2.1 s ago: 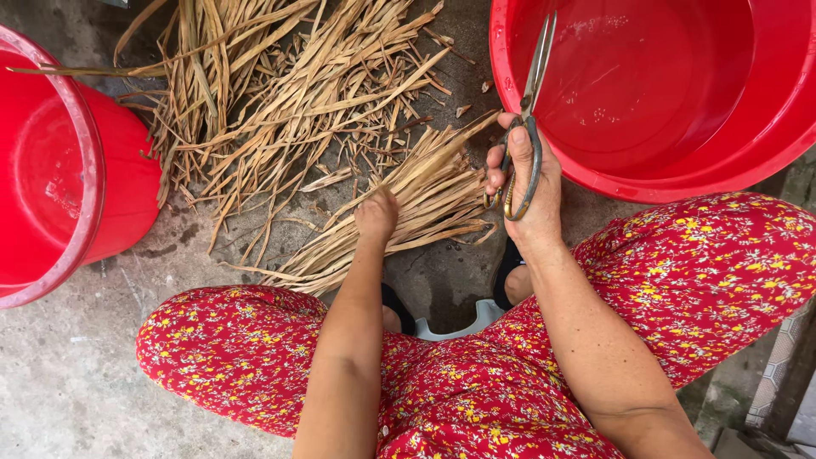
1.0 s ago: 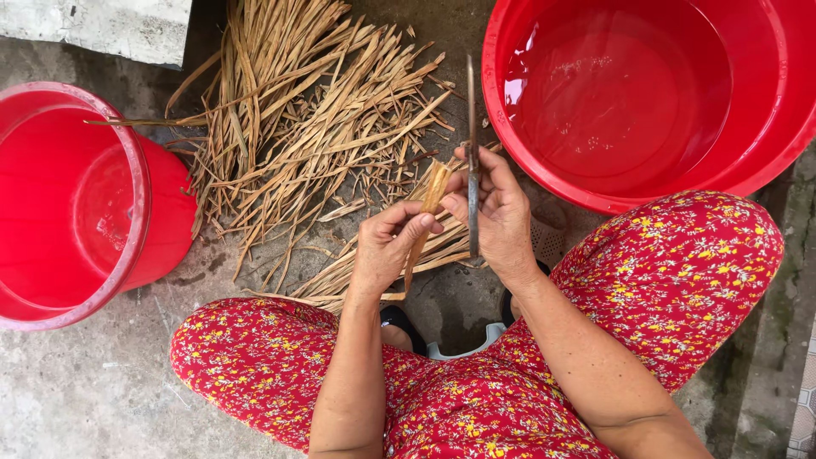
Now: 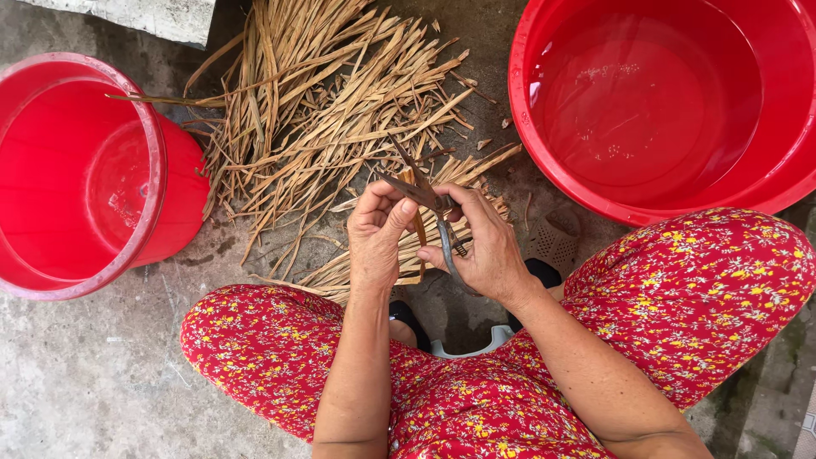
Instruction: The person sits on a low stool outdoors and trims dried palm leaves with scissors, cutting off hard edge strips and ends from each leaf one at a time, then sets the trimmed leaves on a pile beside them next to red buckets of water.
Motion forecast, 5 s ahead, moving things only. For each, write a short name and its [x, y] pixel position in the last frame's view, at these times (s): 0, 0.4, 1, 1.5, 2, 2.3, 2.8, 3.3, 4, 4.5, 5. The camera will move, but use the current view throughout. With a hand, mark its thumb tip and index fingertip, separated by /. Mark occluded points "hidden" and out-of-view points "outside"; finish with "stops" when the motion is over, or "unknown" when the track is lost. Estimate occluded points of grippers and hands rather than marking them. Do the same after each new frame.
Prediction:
metal scissors: [433, 204] [430, 208] [451, 206] [434, 206] [431, 204] [430, 204] [431, 205] [436, 207] [627, 168] [627, 163] [525, 140]
dried palm leaf: [420, 229] [417, 224] [415, 224] [418, 224] [420, 226] [423, 232] [425, 233] [424, 233] [494, 199] [429, 190] [346, 254]
left hand: [412, 202]/[406, 188] [401, 202]/[399, 190] [408, 201]/[394, 192] [406, 203]/[401, 192] [406, 201]/[399, 200] [404, 201]/[399, 189] [405, 199]/[403, 185] [404, 196]/[400, 180] [460, 204]/[490, 204] [259, 192]/[269, 177] [323, 203]/[333, 193]
right hand: [418, 257]/[440, 187] [416, 261]/[436, 191] [427, 249]/[442, 188] [418, 254]/[435, 193] [415, 253]/[443, 185] [415, 254]/[442, 186] [419, 249]/[442, 194] [423, 243]/[438, 201] [587, 154]/[604, 136] [609, 150]/[619, 143] [510, 178]/[529, 135]

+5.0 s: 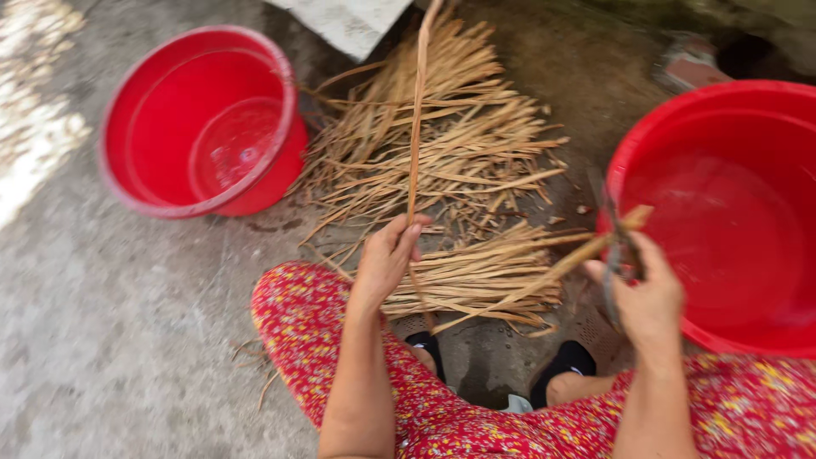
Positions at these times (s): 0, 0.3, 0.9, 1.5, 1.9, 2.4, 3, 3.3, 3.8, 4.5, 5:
metal scissors: [617, 240] [561, 244] [558, 244] [569, 250] [579, 246] [635, 237] [633, 236] [635, 238] [594, 244] [664, 250] [660, 253]
dried palm leaf: [416, 280] [422, 287] [410, 278] [413, 285] [414, 280] [342, 162] hidden hidden hidden hidden hidden
pair of dried palm leaves: hidden hidden hidden hidden hidden hidden hidden [471, 262] [500, 255] [487, 231] [480, 245]
left hand: [417, 228]/[426, 223] [441, 265]/[447, 266] [428, 256]/[433, 256] [435, 275]/[439, 276] [425, 253]/[429, 252] [318, 166]/[327, 154] [464, 256]/[473, 239] [466, 252]/[463, 251] [503, 269]/[506, 267] [500, 234]/[498, 235] [486, 246]/[480, 243]
right hand: [591, 269]/[621, 236] [549, 276]/[565, 244] [544, 267]/[556, 243] [556, 261]/[558, 245] [562, 257]/[563, 251] [607, 246]/[618, 226] [605, 245]/[617, 229] [606, 246]/[618, 232] [566, 255]/[582, 243] [622, 252]/[645, 242] [621, 255]/[642, 246]

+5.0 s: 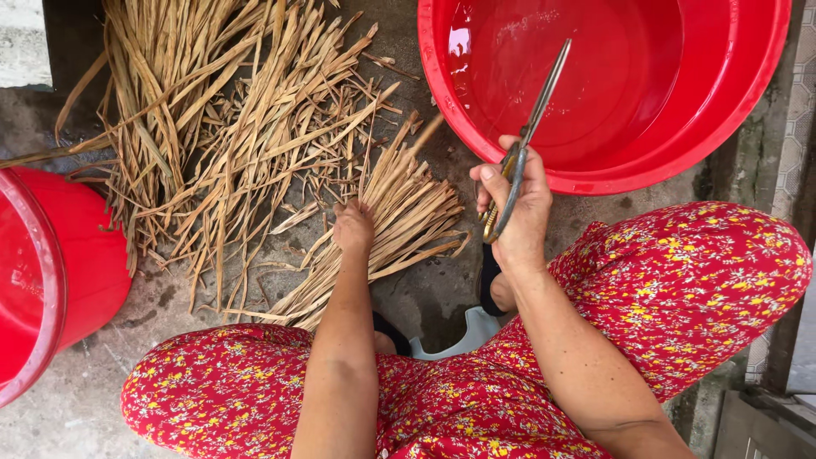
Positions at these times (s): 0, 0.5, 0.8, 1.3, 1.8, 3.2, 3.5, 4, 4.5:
metal scissors: [523, 143] [504, 144] [476, 156] [475, 178] [444, 209] [396, 252] [404, 248] [406, 231] [499, 162]
pair of dried palm leaves: [362, 204] [355, 211] [365, 270] [400, 272] [417, 267] [381, 298] [388, 296] [396, 289] [440, 244]
left hand: [368, 202]/[360, 202] [364, 207]/[361, 208] [378, 270]/[377, 271] [394, 288]/[397, 284] [405, 290]/[388, 248] [370, 249]/[364, 240] [383, 250]/[372, 232] [396, 251]/[379, 220] [423, 262]/[425, 249]
right hand: [486, 169]/[502, 142] [469, 176]/[487, 145] [444, 195]/[460, 157] [436, 220]/[448, 183] [415, 251]/[416, 209] [386, 306]/[400, 236] [393, 288]/[404, 236] [397, 270]/[396, 227] [446, 219]/[470, 180]

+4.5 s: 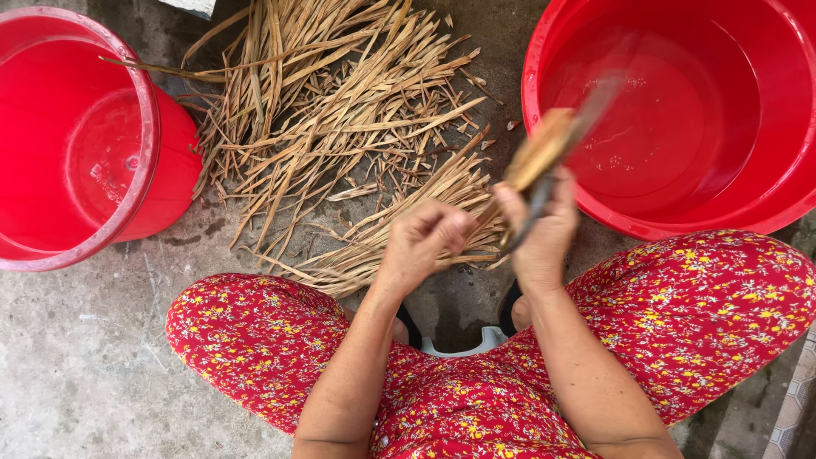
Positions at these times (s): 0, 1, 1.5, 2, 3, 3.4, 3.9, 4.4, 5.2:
metal scissors: [561, 153] [501, 199] [463, 196] [459, 205] [518, 168] [541, 150] [535, 157] [524, 160] [568, 159]
pair of dried palm leaves: [487, 214] [298, 219] [346, 222] [378, 219] [358, 221] [177, 165] hidden hidden hidden
small bunch of dried palm leaves: hidden hidden hidden hidden hidden hidden hidden [397, 210] [415, 212]
left hand: [468, 226]/[470, 221] [266, 180]/[295, 166] [355, 207]/[378, 215] [399, 209]/[414, 218] [376, 219]/[387, 228] [42, 124]/[115, 129] [242, 154]/[246, 171] [403, 210]/[400, 200] [414, 220]/[414, 216]
right hand: [501, 191]/[531, 164] [483, 196]/[513, 159] [460, 235]/[464, 189] [451, 227]/[450, 211] [501, 184]/[501, 174] [520, 175]/[517, 163] [517, 174]/[516, 164] [507, 175]/[507, 165] [527, 176]/[549, 156]

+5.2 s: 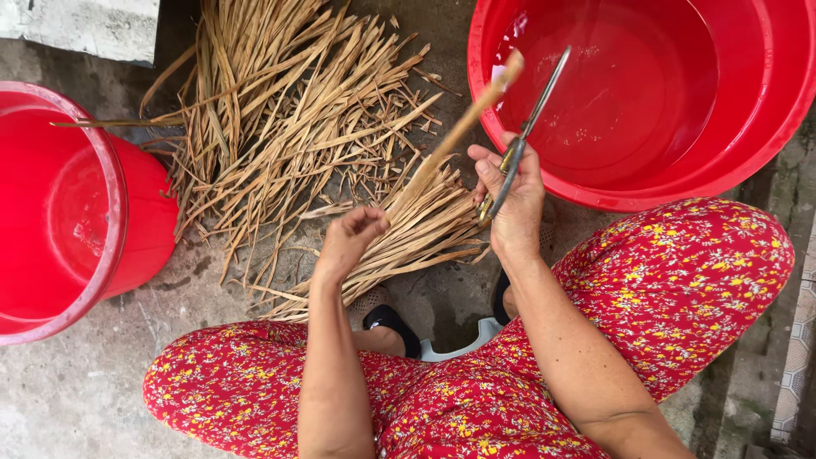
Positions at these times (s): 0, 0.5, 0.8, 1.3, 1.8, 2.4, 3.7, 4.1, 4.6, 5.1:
metal scissors: [523, 138] [527, 137] [488, 159] [474, 179] [476, 186] [411, 215] [452, 189] [426, 205] [545, 147] [441, 228]
small bunch of dried palm leaves: [386, 217] [413, 235] [409, 270] [406, 264] [403, 246] [384, 240] [413, 230] [405, 230] [450, 213] [328, 238]
left hand: [386, 225]/[386, 221] [386, 237]/[391, 239] [396, 220]/[387, 207] [419, 221]/[415, 204] [433, 227]/[429, 218] [383, 206]/[384, 204] [423, 218]/[427, 193] [402, 226]/[387, 173] [439, 225]/[439, 217] [280, 205]/[291, 187]
right hand: [484, 163]/[504, 138] [478, 180]/[497, 141] [441, 207]/[466, 167] [441, 225]/[462, 174] [440, 227]/[463, 176] [399, 270]/[419, 204] [431, 224]/[439, 186] [413, 246]/[417, 200] [482, 194]/[506, 153] [441, 259]/[427, 220]

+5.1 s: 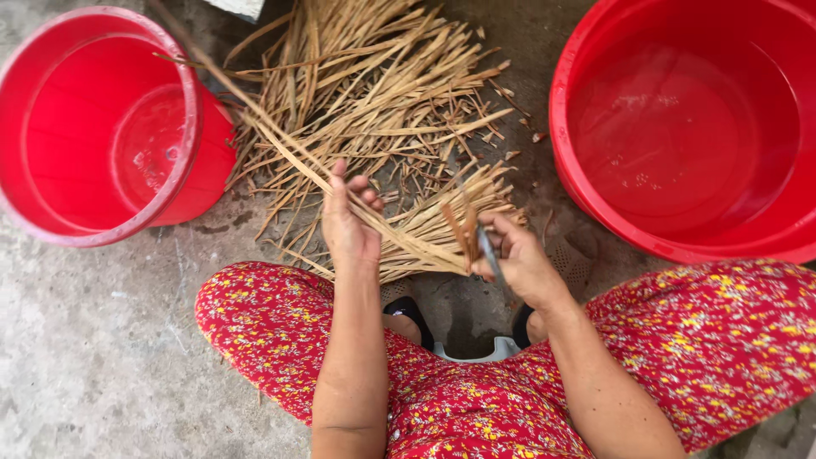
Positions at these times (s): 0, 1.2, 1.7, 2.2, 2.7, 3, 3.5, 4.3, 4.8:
metal scissors: [482, 236] [474, 206] [499, 195] [505, 196] [557, 183] [550, 188] [546, 183] [552, 189] [550, 188]
small bunch of dried palm leaves: [370, 219] [379, 230] [393, 231] [389, 240] [253, 86] [277, 107] hidden hidden hidden
left hand: [332, 177]/[345, 163] [400, 206]/[413, 202] [417, 208]/[426, 201] [424, 219]/[437, 223] [102, 37]/outside [221, 106]/[212, 101] [430, 217]/[423, 215] [431, 211]/[426, 205] [430, 216]/[418, 208]
right hand: [475, 266]/[470, 225] [461, 238]/[474, 202] [481, 216]/[488, 204] [492, 206]/[487, 206] [545, 192]/[529, 190] [539, 195]/[525, 193] stops

